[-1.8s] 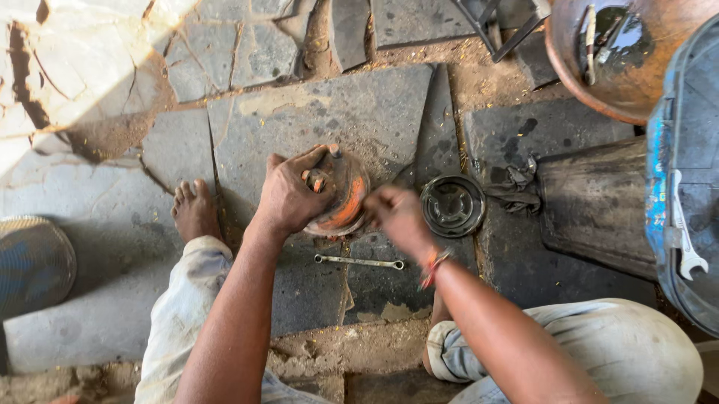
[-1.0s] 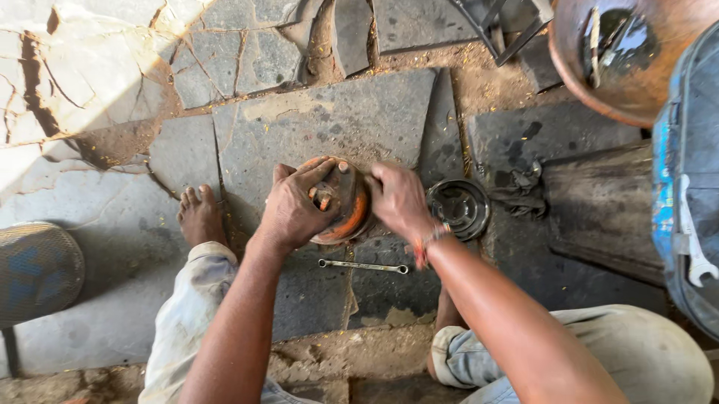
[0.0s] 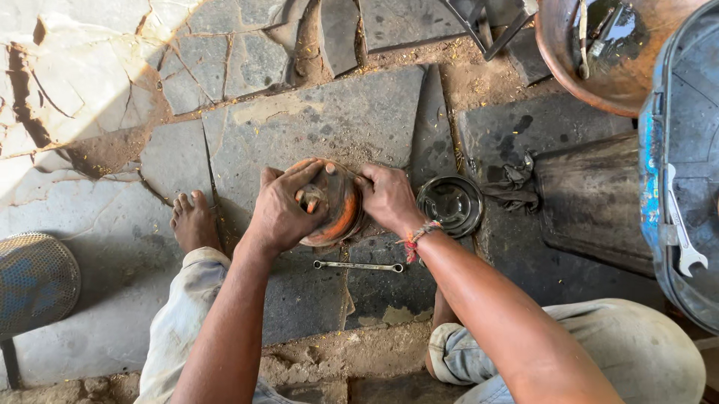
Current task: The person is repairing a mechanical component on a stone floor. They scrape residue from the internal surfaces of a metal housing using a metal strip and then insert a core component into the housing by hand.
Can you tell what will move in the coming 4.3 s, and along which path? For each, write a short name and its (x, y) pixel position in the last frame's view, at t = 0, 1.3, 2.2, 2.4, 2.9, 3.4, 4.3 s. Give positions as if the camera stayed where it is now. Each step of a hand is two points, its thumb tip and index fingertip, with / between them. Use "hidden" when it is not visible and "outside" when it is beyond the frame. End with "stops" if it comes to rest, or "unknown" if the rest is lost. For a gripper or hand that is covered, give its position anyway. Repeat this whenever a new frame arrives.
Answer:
thin metal strip: (353, 175) (367, 214) (354, 172) (351, 162) (377, 232) (362, 191) (358, 170)
left hand: (325, 211)/(319, 163) (330, 211)/(316, 168) (332, 209)/(316, 162) (333, 210)/(316, 164) (346, 230)/(302, 168) (337, 223)/(290, 175) (338, 213)/(293, 176)
right hand: (365, 197)/(364, 205) (372, 227)/(373, 229) (370, 175)/(367, 173) (368, 166)/(367, 164) (388, 240)/(385, 238) (373, 196)/(375, 203) (371, 194)/(371, 199)

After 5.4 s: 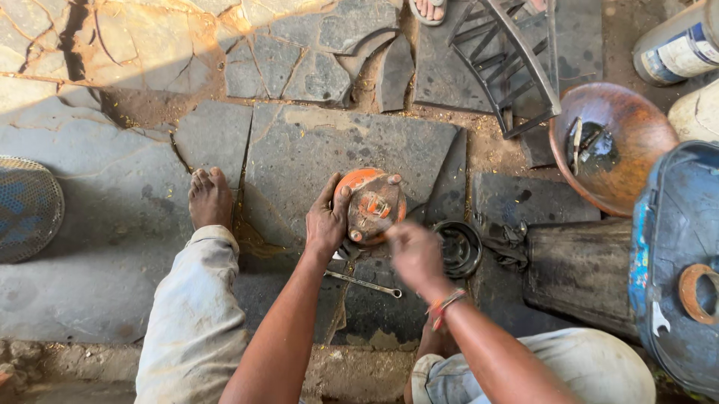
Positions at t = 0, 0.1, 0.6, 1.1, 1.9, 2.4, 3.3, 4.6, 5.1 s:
orange metal housing: (370, 206) (369, 202) (370, 200) (369, 209) (366, 211) (361, 212) (369, 215) (366, 232) (369, 229)
thin metal strip: (384, 226) (390, 216) (365, 229) (400, 187) (392, 237) (398, 208) (379, 256) hidden hidden
left hand: (346, 186)/(334, 173) (342, 185)/(333, 174) (340, 184)/(328, 176) (346, 186)/(335, 178) (343, 183)/(338, 174) (342, 184)/(338, 176) (339, 196)/(333, 205) (338, 225)/(331, 239) (346, 223)/(335, 238)
right hand: (386, 231)/(383, 237) (392, 226)/(392, 235) (378, 234)/(375, 238) (414, 201)/(417, 212) (401, 236)/(417, 243) (397, 217)/(399, 224) (386, 252)/(397, 255) (403, 254)/(402, 261) (397, 252)/(401, 260)

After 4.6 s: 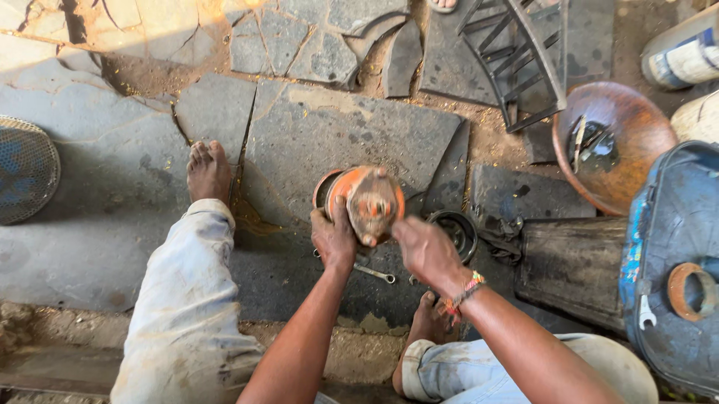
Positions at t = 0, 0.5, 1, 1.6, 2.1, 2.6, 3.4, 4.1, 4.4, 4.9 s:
orange metal housing: (367, 205) (371, 202) (375, 201) (374, 200) (375, 207) (377, 201) (377, 214) (375, 212) (378, 217) (411, 209)
thin metal strip: hidden hidden hidden (395, 235) (415, 229) (422, 179) (424, 212) (409, 210) (414, 203) (454, 208)
left hand: (340, 195)/(332, 211) (349, 194)/(336, 210) (402, 179)/(395, 165) (375, 164)/(362, 165) (383, 184)/(366, 184) (363, 188)/(349, 192) (372, 221)/(342, 189) (360, 205)/(344, 210) (364, 209)/(348, 219) (408, 237)/(381, 228)
right hand: (404, 227)/(402, 234) (398, 225)/(401, 233) (400, 217)/(399, 218) (399, 242)/(400, 250) (407, 238)/(399, 240) (413, 192)/(409, 205) (423, 219)/(417, 222) (413, 216)/(415, 223) (416, 213)/(419, 218) (451, 222)/(444, 233)

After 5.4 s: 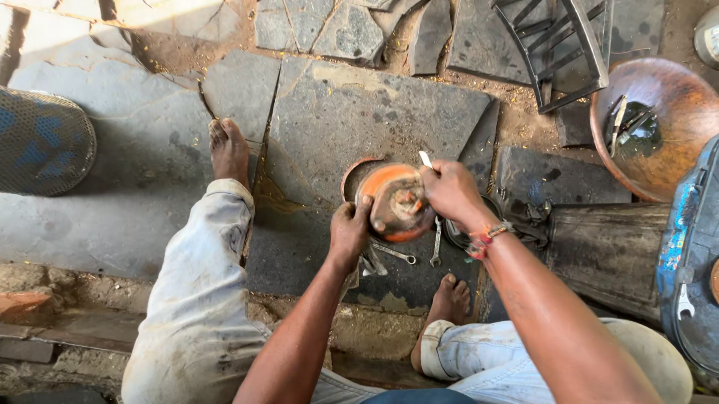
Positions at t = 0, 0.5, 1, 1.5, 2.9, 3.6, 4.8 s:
orange metal housing: (397, 202) (405, 188) (402, 186) (402, 192) (394, 181) (404, 171) (411, 184)
thin metal strip: (426, 160) (454, 164) (461, 160) (452, 176) (427, 141) hidden (463, 181)
left hand: (368, 195)/(372, 209) (377, 199)/(352, 187) (390, 175)/(364, 160) (392, 221)/(373, 169) (398, 193)/(389, 187) (404, 198)/(411, 182) (414, 213)/(389, 160)
right hand: (425, 167)/(424, 176) (451, 175)/(438, 171) (424, 165)/(434, 159) (417, 197)/(420, 184) (410, 163)/(407, 154) (417, 167)/(420, 160) (467, 191)/(458, 196)

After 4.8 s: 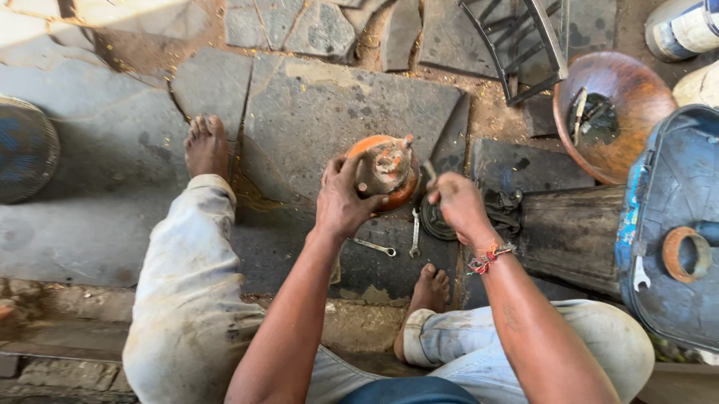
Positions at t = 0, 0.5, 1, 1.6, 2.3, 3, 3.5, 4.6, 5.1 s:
thin metal strip: (430, 172) (410, 182) (413, 181) (393, 191) (378, 183) (400, 173) (416, 166) (396, 169) (412, 166)
left hand: (385, 201)/(361, 151) (351, 172)/(367, 178) (353, 174)/(372, 181) (349, 178)/(375, 179) (356, 178)/(378, 176) (359, 181)/(379, 178) (362, 180)/(380, 175) (365, 181)/(383, 176) (370, 181)/(386, 180)
right hand: (434, 181)/(426, 186) (413, 185)/(415, 192) (404, 200)/(399, 199) (398, 200)/(394, 204) (394, 185)/(391, 187) (393, 180)/(395, 184) (425, 183)/(420, 162) (413, 192)/(408, 172) (421, 178)/(417, 174)

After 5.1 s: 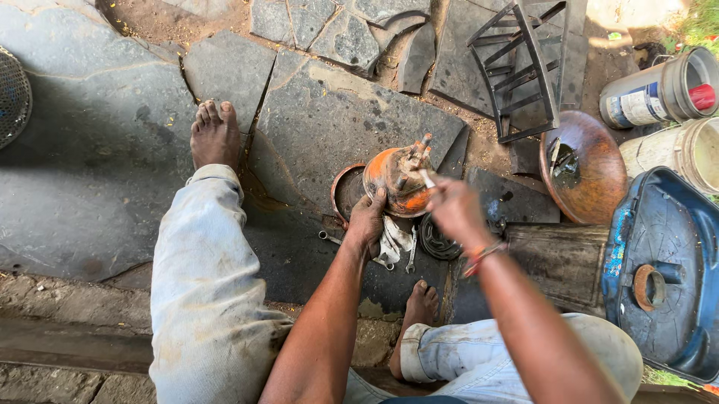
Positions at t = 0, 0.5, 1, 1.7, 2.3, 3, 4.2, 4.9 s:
thin metal strip: (427, 180) (420, 185) (442, 178) (412, 187) (417, 178) (430, 176) (420, 186) (428, 178)
right hand: (435, 192)/(429, 188) (419, 197)/(415, 192) (438, 204)/(437, 183) (414, 195)/(416, 175) (407, 193)/(400, 191) (446, 174)/(441, 173) (416, 199)/(415, 200) (420, 196)/(411, 187)

